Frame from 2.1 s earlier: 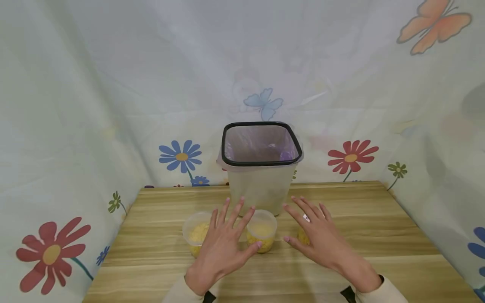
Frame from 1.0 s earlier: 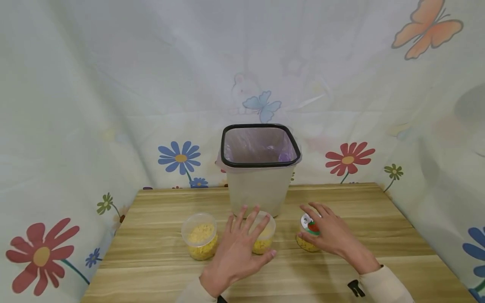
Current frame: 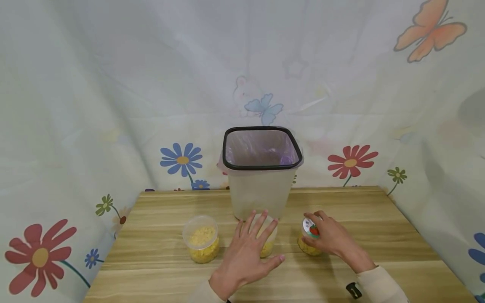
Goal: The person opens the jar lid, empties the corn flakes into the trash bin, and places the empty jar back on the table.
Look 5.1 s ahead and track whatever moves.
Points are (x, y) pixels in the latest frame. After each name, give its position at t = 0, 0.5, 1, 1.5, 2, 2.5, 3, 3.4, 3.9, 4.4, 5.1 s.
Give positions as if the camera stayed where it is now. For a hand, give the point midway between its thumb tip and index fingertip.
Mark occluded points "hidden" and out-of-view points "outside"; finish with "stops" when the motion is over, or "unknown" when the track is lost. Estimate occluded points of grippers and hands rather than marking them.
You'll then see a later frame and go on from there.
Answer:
clear plastic jar of corn flakes: (308, 240) (308, 235) (304, 226) (298, 216) (284, 209) (273, 212) (260, 216) (257, 219) (255, 220) stops
round jar lid with strawberry label: (313, 228) (315, 224) (312, 219) (310, 212) (301, 207) (292, 207) (277, 212) (271, 217) (270, 218) (268, 219) (270, 222)
left hand: (283, 234) (281, 230) (277, 226) (275, 223) (271, 219) (268, 216) (266, 214) (266, 214) (264, 214) (261, 216) (261, 217)
right hand: (305, 224) (307, 219) (303, 214) (298, 209) (289, 202) (279, 202) (265, 206) (260, 210) stops

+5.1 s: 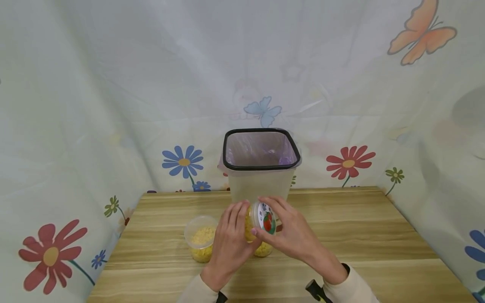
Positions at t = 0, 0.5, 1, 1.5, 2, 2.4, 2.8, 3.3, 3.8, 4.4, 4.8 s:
right hand: (258, 212) (259, 215) (262, 220) (264, 226) (264, 212) (262, 213) (263, 219) (264, 226) (264, 215) (262, 214) (263, 222)

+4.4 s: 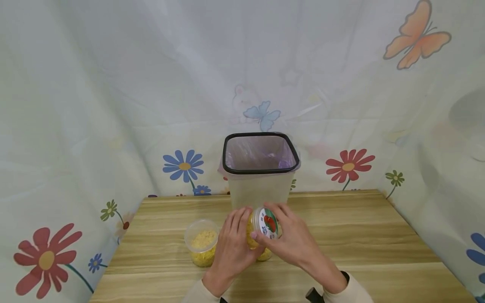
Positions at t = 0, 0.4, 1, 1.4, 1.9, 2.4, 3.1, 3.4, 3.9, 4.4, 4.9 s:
right hand: (260, 216) (262, 225) (263, 230) (265, 212) (265, 212) (263, 221) (261, 227) (260, 217) (259, 218) (260, 227) (263, 229)

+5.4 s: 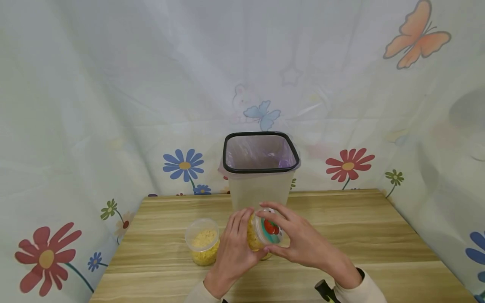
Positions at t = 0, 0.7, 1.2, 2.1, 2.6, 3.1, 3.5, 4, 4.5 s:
round jar lid with strawberry label: (271, 228) (288, 223) (299, 231) (309, 246) (312, 248) (315, 250) (315, 251) stops
left hand: (266, 226) (259, 223) (257, 222) (256, 223) (257, 224) (256, 224) (257, 225) (255, 225) (253, 222)
right hand: (263, 229) (281, 222) (291, 225) (304, 240) (308, 246) (310, 249) (311, 249) (308, 240) (301, 231)

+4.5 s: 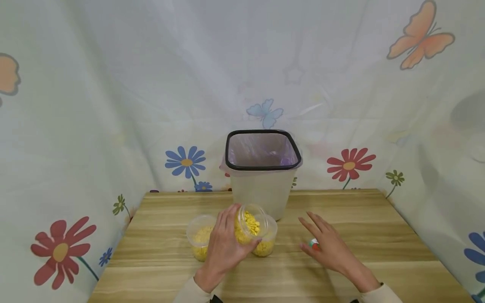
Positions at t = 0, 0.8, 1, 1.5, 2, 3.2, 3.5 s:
clear plastic jar of corn flakes: (249, 224) (240, 209) (237, 205) (228, 187) (227, 179) (226, 162) (225, 158)
left hand: (255, 220) (245, 205) (242, 201) (233, 185) (233, 177) (231, 160) (230, 157)
right hand: (302, 229) (299, 205) (299, 199) (296, 179) (292, 163) (296, 146) (296, 148)

